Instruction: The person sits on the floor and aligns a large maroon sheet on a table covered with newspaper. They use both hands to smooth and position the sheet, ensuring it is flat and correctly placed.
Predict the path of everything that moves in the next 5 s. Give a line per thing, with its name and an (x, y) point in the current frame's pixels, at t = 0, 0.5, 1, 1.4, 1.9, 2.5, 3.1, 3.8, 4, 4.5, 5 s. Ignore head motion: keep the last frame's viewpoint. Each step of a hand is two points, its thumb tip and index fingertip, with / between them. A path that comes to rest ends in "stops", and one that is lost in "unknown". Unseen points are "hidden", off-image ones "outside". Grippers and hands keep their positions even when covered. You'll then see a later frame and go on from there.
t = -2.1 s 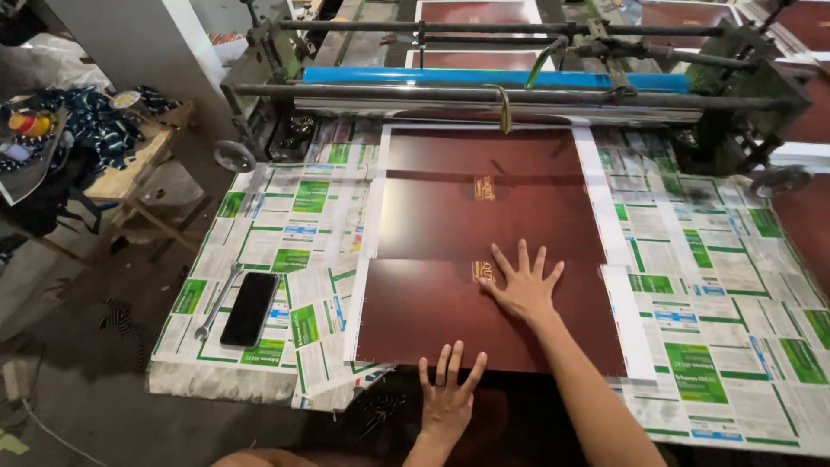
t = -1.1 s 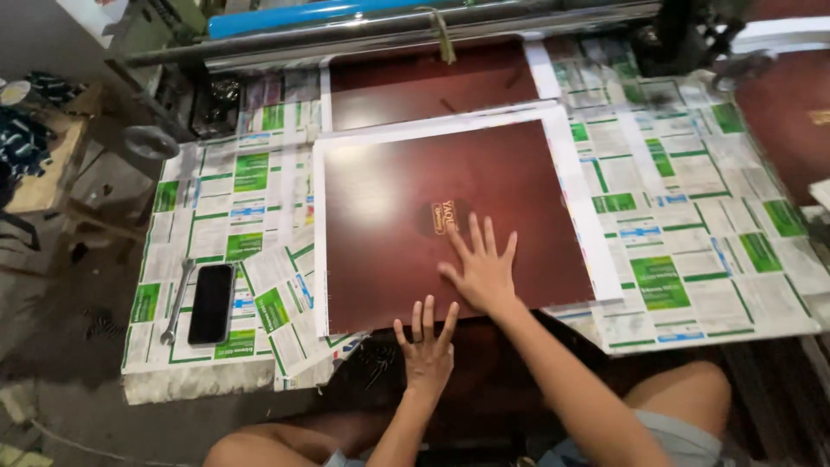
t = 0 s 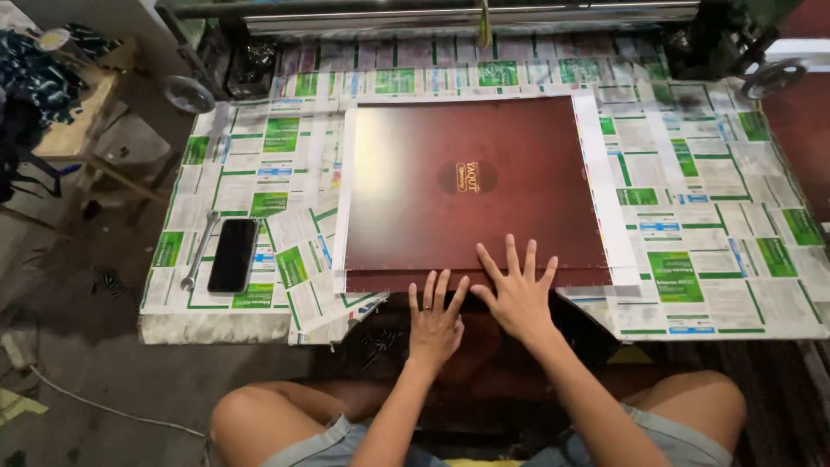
maroon printed sheet with gold logo: (469, 178) (466, 109) (461, 63) (465, 54) (465, 54) hidden hidden hidden hidden hidden hidden
maroon printed sheet with gold logo: hidden (466, 179) (466, 179) (466, 179) (474, 208) (470, 204) (466, 166) (460, 66) (457, 52) (461, 54) hidden
maroon printed sheet with gold logo: hidden hidden hidden hidden hidden (468, 235) (468, 235) (468, 235) (468, 235) (468, 235) (472, 195)
left hand: (457, 318)/(465, 278) (451, 316)/(463, 282) (454, 319)/(462, 286) (451, 315)/(462, 278) (462, 318)/(461, 283) (461, 325)/(479, 304) (459, 326)/(474, 282) (461, 329)/(476, 292) (460, 329)/(474, 291) (466, 333)/(478, 285) (469, 328)/(470, 283)
right hand: (476, 287)/(479, 247) (462, 217)/(476, 173) (456, 159)/(472, 121) (454, 207)/(472, 165) (488, 289)/(477, 252) (513, 256)/(490, 243) (468, 270)/(478, 229) (456, 164)/(472, 129) (452, 145)/(471, 111) (466, 237)/(479, 198) (499, 297)/(483, 253)

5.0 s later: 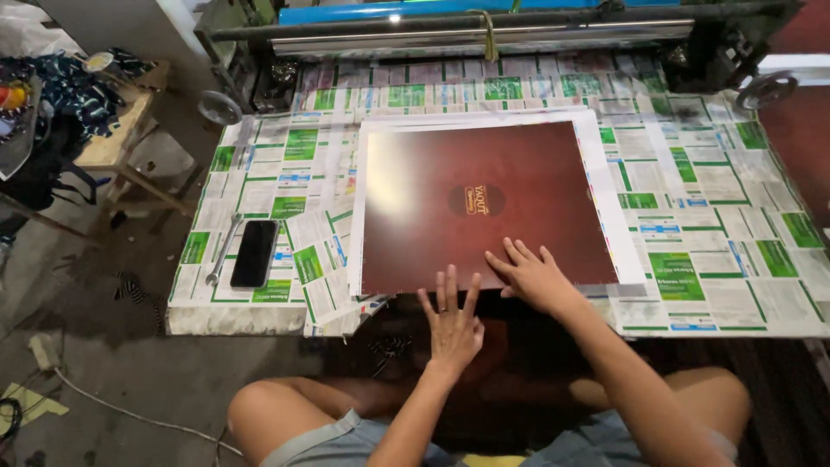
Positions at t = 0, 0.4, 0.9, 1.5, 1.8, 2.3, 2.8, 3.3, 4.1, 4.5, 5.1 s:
maroon printed sheet with gold logo: (479, 200) (477, 181) (477, 154) (472, 96) (464, 74) (467, 63) hidden hidden hidden hidden hidden
maroon printed sheet with gold logo: hidden hidden (470, 191) (470, 191) (470, 191) (470, 191) (476, 191) (476, 197) (473, 158) (474, 104) (472, 72)
left hand: (476, 320)/(475, 274) (474, 328)/(480, 283) (468, 320)/(479, 279) (466, 323)/(479, 282) (463, 323)/(476, 282) (464, 328)/(477, 280) (474, 315)/(483, 289) (489, 324)/(499, 306) (474, 316)/(486, 280) stops
right hand: (504, 290)/(488, 248) (506, 268)/(496, 241) (480, 252)/(491, 215) (471, 182)/(485, 149) (466, 161)/(480, 131) (478, 275)/(485, 233) (509, 265)/(488, 242) (506, 281)/(497, 261) (485, 263)/(493, 225) (478, 198)/(492, 164) (476, 175)/(495, 141)

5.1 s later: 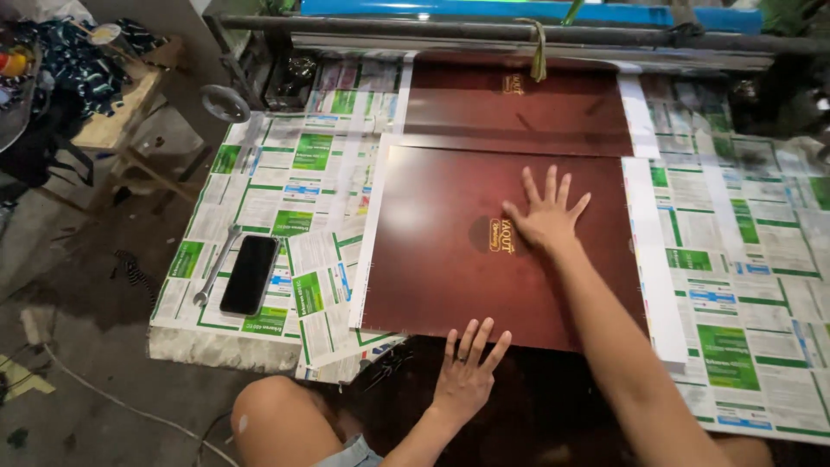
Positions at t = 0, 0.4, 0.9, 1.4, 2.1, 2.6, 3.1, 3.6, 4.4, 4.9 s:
maroon printed sheet with gold logo: (502, 236) (502, 236) (505, 246) (502, 215) (506, 116) (512, 87) (512, 87) hidden hidden hidden
maroon printed sheet with gold logo: hidden hidden (506, 236) (506, 236) (506, 236) (506, 236) (506, 236) (515, 224) (512, 123) (525, 96)
left hand: (483, 366)/(506, 333) (493, 363)/(506, 331) (500, 374)/(517, 349) (482, 363)/(499, 329) (480, 366)/(504, 333) (478, 362)/(503, 329) (487, 369)/(501, 329) (492, 360)/(498, 313) (483, 358)/(494, 306) (478, 345)/(486, 310)
right hand: (503, 205)/(528, 169) (510, 356)/(516, 309) (559, 307)/(527, 284) (497, 328)/(511, 285) (501, 215)/(519, 176) (498, 221)/(521, 183) (522, 331)/(512, 297) (549, 316)/(529, 284) (505, 220)/(519, 182) (504, 228)/(522, 183)

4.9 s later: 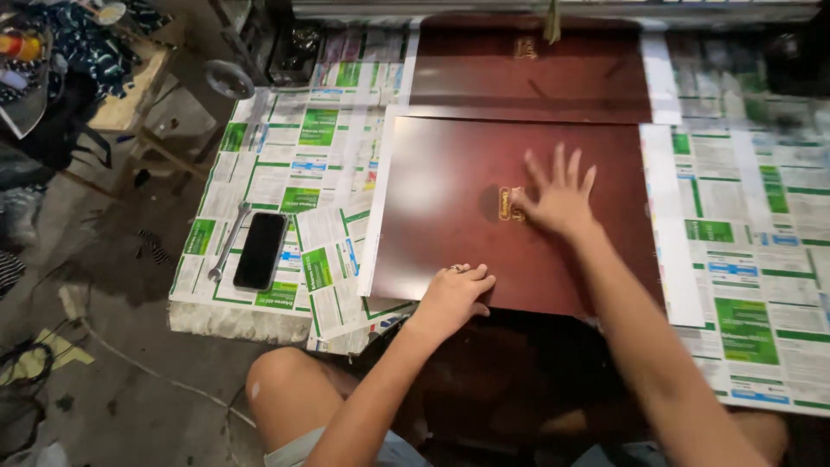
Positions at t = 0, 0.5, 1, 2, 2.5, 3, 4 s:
maroon printed sheet with gold logo: (512, 205) (521, 185) (514, 162) (507, 69) (516, 53) (516, 53) hidden
maroon printed sheet with gold logo: hidden (506, 278) (506, 278) (506, 278) (506, 278) (512, 192) (511, 92)
left hand: (483, 314)/(491, 279) (493, 317)/(520, 299) (474, 305)/(479, 257) (475, 297)/(477, 254) (474, 297)/(477, 256) (473, 302)/(493, 282) (461, 303)/(476, 269)
right hand: (511, 197)/(530, 151) (568, 242)/(543, 225) (519, 277)/(534, 235) (517, 172)/(535, 135) (501, 291)/(514, 246) (516, 252)/(520, 226) (508, 202)/(526, 162)

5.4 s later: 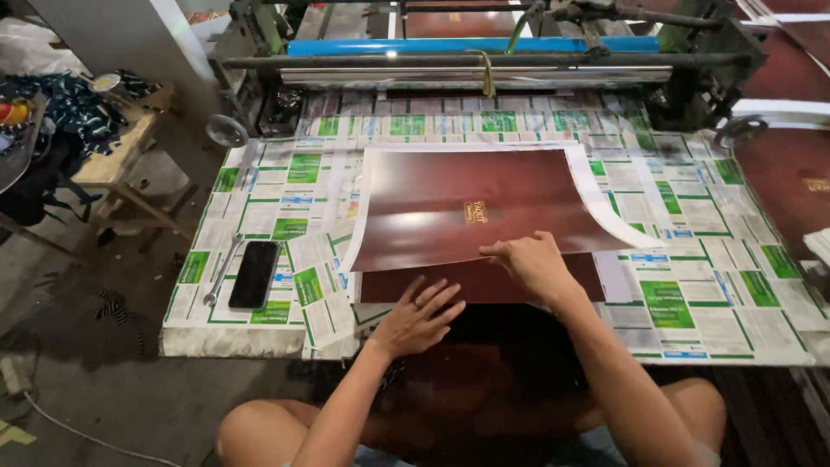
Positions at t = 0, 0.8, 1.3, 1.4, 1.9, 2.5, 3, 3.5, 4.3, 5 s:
maroon printed sheet with gold logo: (476, 209) (471, 192) (468, 158) (467, 147) (471, 123) (474, 99) (474, 99) hidden hidden hidden
maroon printed sheet with gold logo: (477, 280) (477, 280) (477, 280) (477, 280) (477, 280) (477, 280) (487, 201) (470, 188) (468, 133) (472, 112)
left hand: (445, 326)/(463, 304) (440, 318)/(453, 287) (431, 307)/(449, 293) (433, 307)/(450, 293) (441, 312)/(447, 284) (440, 309)/(445, 284) (441, 306)/(457, 287) (441, 310)/(448, 282) stops
right hand: (491, 267)/(482, 253) (478, 285)/(479, 253) (476, 247)/(486, 211) (476, 234)/(484, 201) (474, 208)/(488, 177) (464, 251)/(478, 215) (514, 259)/(493, 252) (480, 291)/(485, 252) (472, 229)/(485, 193) (474, 317)/(477, 272)

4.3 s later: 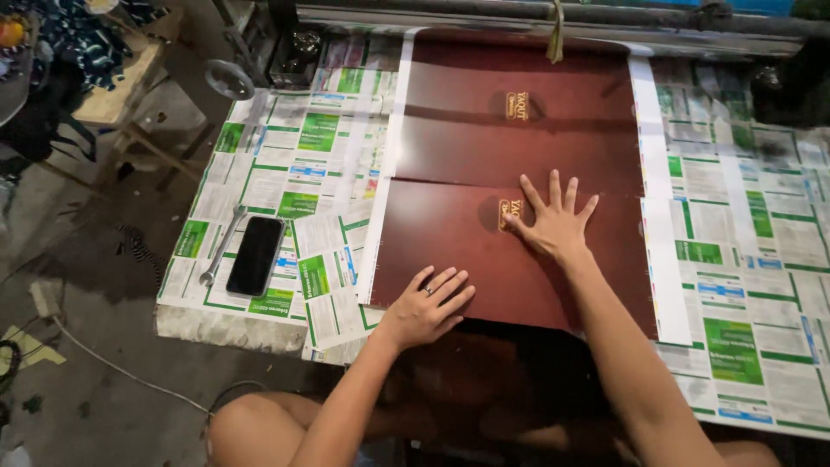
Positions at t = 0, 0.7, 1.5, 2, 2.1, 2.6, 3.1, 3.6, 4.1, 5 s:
maroon printed sheet with gold logo: (517, 108) (527, 79) hidden hidden hidden hidden hidden hidden hidden hidden
maroon printed sheet with gold logo: (511, 236) (511, 236) (513, 221) (510, 185) (513, 178) (519, 105) (523, 68) (523, 68) hidden hidden
maroon printed sheet with gold logo: hidden hidden (501, 297) (501, 297) (501, 297) (501, 297) (501, 297) (509, 217) (509, 183) (515, 98)
left hand: (459, 317)/(471, 288) (459, 316)/(471, 288) (453, 313)/(490, 316) (449, 314)/(472, 293) (448, 315)/(471, 293) (452, 316)/(473, 295) (450, 315)/(468, 295) (456, 325)/(484, 317) (454, 315)/(480, 296) (454, 315)/(475, 291)
right hand: (505, 219)/(525, 176) (495, 326)/(505, 277) (529, 279)/(528, 265) (501, 303)/(513, 262) (499, 300)/(513, 258) (500, 213)/(520, 175) (479, 259)/(501, 211) (529, 292)/(504, 274) (507, 300)/(523, 255) (513, 191)/(539, 151)

